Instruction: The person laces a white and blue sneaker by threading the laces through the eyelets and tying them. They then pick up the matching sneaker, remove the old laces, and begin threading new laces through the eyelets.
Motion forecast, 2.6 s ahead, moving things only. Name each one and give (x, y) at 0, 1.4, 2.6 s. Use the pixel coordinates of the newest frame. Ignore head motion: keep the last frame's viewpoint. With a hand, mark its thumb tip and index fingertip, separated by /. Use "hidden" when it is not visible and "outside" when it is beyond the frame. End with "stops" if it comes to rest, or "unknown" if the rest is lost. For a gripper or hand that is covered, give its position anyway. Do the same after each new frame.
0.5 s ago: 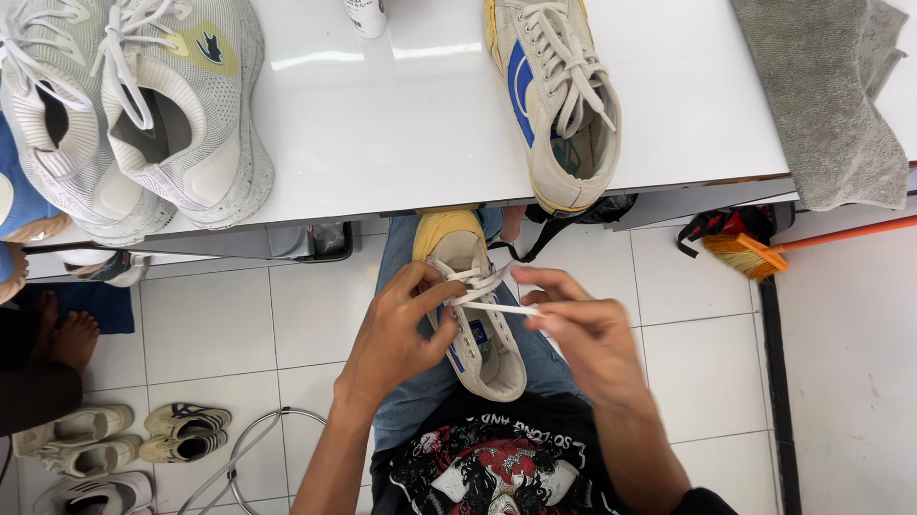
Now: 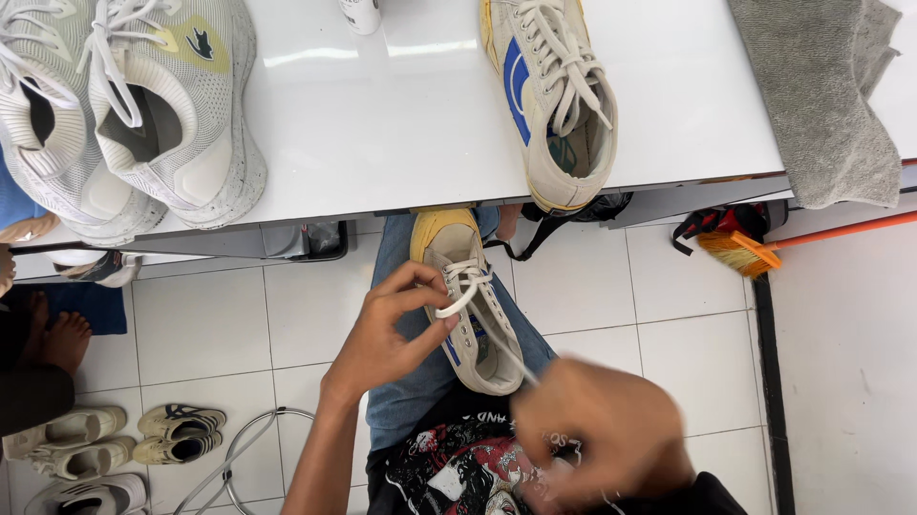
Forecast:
white shoelace: (468, 293) (452, 320) (436, 324)
left hand: (454, 323)/(458, 318) (445, 312)/(445, 316) (427, 233)/(427, 213)
right hand: (540, 457)/(553, 462) (492, 506)/(511, 508) outside

